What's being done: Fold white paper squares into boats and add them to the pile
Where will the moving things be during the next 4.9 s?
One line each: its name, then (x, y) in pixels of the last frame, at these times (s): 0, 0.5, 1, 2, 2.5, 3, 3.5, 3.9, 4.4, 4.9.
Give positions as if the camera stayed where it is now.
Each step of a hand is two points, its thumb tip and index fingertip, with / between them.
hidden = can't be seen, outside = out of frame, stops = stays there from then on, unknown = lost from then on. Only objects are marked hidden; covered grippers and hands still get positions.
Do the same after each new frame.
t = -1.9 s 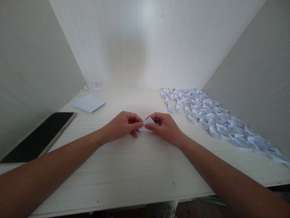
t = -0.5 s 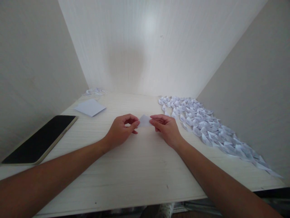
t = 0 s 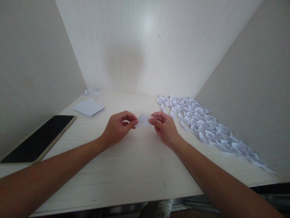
left hand: (140, 122)/(136, 120) (140, 125)/(140, 121) (139, 121)/(138, 118) (142, 121)/(137, 119) (142, 120)/(135, 118) (141, 119)/(133, 116) (139, 117)/(133, 111) (144, 123)/(138, 116) (142, 122)/(135, 116) (139, 117)/(136, 119)
right hand: (149, 119)/(151, 116) (151, 118)/(152, 117) (146, 122)/(146, 118) (145, 121)/(148, 119) (143, 120)/(148, 118) (144, 120)/(145, 121) (144, 120)/(145, 122) (139, 124)/(139, 129) (141, 123)/(141, 127) (146, 120)/(146, 123)

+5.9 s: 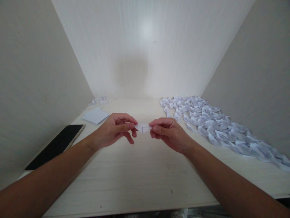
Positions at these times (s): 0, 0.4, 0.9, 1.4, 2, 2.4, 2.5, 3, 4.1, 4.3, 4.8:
small folded white paper: (143, 128) (142, 132) (143, 128) (143, 130) (144, 131) (143, 135) (144, 134) (143, 137) (143, 141) (145, 135) (148, 130)
left hand: (135, 125)/(136, 124) (138, 130)/(137, 129) (136, 127)/(140, 128) (138, 128)/(140, 127) (139, 130)/(142, 129) (139, 133)/(141, 134) (139, 135)/(141, 135) (138, 135)/(140, 136) (138, 137)/(136, 139) (139, 131)/(139, 134) (142, 128)/(143, 122)
right hand: (152, 128)/(150, 126) (147, 130)/(147, 130) (153, 126)/(145, 128) (153, 127)/(145, 130) (152, 128)/(146, 130) (152, 131)/(146, 134) (153, 131)/(147, 134) (152, 133)/(145, 136) (147, 140)/(148, 145) (150, 135)/(151, 139) (153, 128)/(149, 122)

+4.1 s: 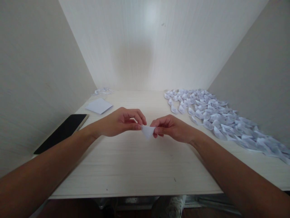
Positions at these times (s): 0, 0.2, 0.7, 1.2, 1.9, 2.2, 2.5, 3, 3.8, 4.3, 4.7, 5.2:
small folded white paper: (148, 131) (151, 125) (153, 120) (152, 128) (152, 134) (152, 128) (153, 129) (153, 121) (148, 117) (149, 120) (149, 121) (148, 124)
left hand: (144, 127)/(141, 129) (144, 121)/(144, 124) (148, 117)/(149, 112) (147, 125)/(149, 123) (146, 129)/(148, 128) (147, 126)/(149, 122) (150, 126)/(149, 125) (151, 118)/(149, 121) (148, 116)/(144, 113) (147, 120)/(147, 118) stops
right hand: (152, 131)/(153, 135) (156, 125)/(156, 130) (160, 118)/(155, 112) (160, 125)/(154, 127) (160, 131)/(154, 132) (159, 125)/(154, 129) (156, 124)/(155, 126) (153, 116)/(157, 121) (149, 119)/(149, 122) (151, 120)/(148, 123) (151, 120)/(151, 123) (150, 121)/(152, 127)

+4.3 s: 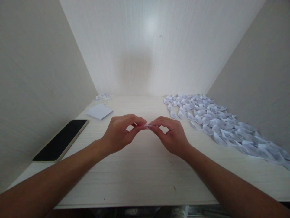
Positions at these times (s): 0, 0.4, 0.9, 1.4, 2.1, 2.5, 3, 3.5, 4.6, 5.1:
left hand: (146, 126)/(145, 124) (146, 126)/(144, 123) (146, 126)/(145, 122) (147, 125)/(144, 122) (148, 126)/(145, 119) (149, 127)/(141, 116) (149, 130)/(147, 123) (146, 129)/(147, 122) (144, 124)/(143, 123) (146, 124)/(144, 122)
right hand: (149, 126)/(147, 129) (149, 126)/(149, 129) (148, 126)/(151, 133) (149, 126)/(150, 135) (146, 129)/(149, 136) (147, 127)/(150, 124) (146, 130)/(149, 125) (147, 128)/(150, 125) (150, 123)/(151, 126) (150, 122)/(153, 122)

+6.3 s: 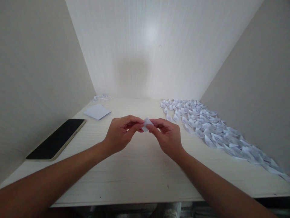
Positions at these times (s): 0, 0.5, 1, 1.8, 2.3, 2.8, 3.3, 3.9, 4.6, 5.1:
small folded white paper: (146, 125) (145, 126) (144, 127) (144, 124) (145, 125) (146, 124) (147, 126) (145, 129) (143, 128) (143, 134)
left hand: (144, 125)/(143, 124) (145, 125)/(138, 119) (145, 126)/(140, 125) (144, 128)/(145, 121) (145, 127)/(146, 123) (145, 126)/(146, 122) (146, 125)/(147, 124) (145, 125)/(146, 128) (144, 124)/(144, 128) (145, 129)/(143, 133)
right hand: (146, 125)/(146, 122) (145, 126)/(147, 121) (144, 126)/(150, 124) (146, 127)/(145, 123) (146, 125)/(145, 124) (146, 125)/(146, 126) (145, 126)/(146, 126) (144, 127)/(146, 129) (145, 125)/(144, 131) (145, 130)/(146, 137)

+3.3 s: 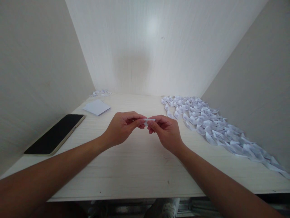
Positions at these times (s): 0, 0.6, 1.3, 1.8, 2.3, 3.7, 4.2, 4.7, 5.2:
small folded white paper: (148, 122) (146, 125) (144, 124) (144, 130) (146, 124) (143, 123) (143, 127) stops
left hand: (147, 120)/(148, 120) (146, 121)/(147, 124) (145, 120)/(145, 124) (146, 125)/(144, 129) (144, 124)/(146, 120) (140, 123)/(143, 118) (141, 127)/(144, 124) (144, 126)/(143, 124) (149, 128)/(144, 125)
right hand: (146, 121)/(147, 122) (145, 122)/(147, 125) (146, 121)/(145, 127) (146, 126)/(147, 133) (150, 123)/(147, 121) (147, 122)/(147, 119) (146, 126)/(145, 123) (145, 126)/(144, 124) (143, 126)/(144, 125)

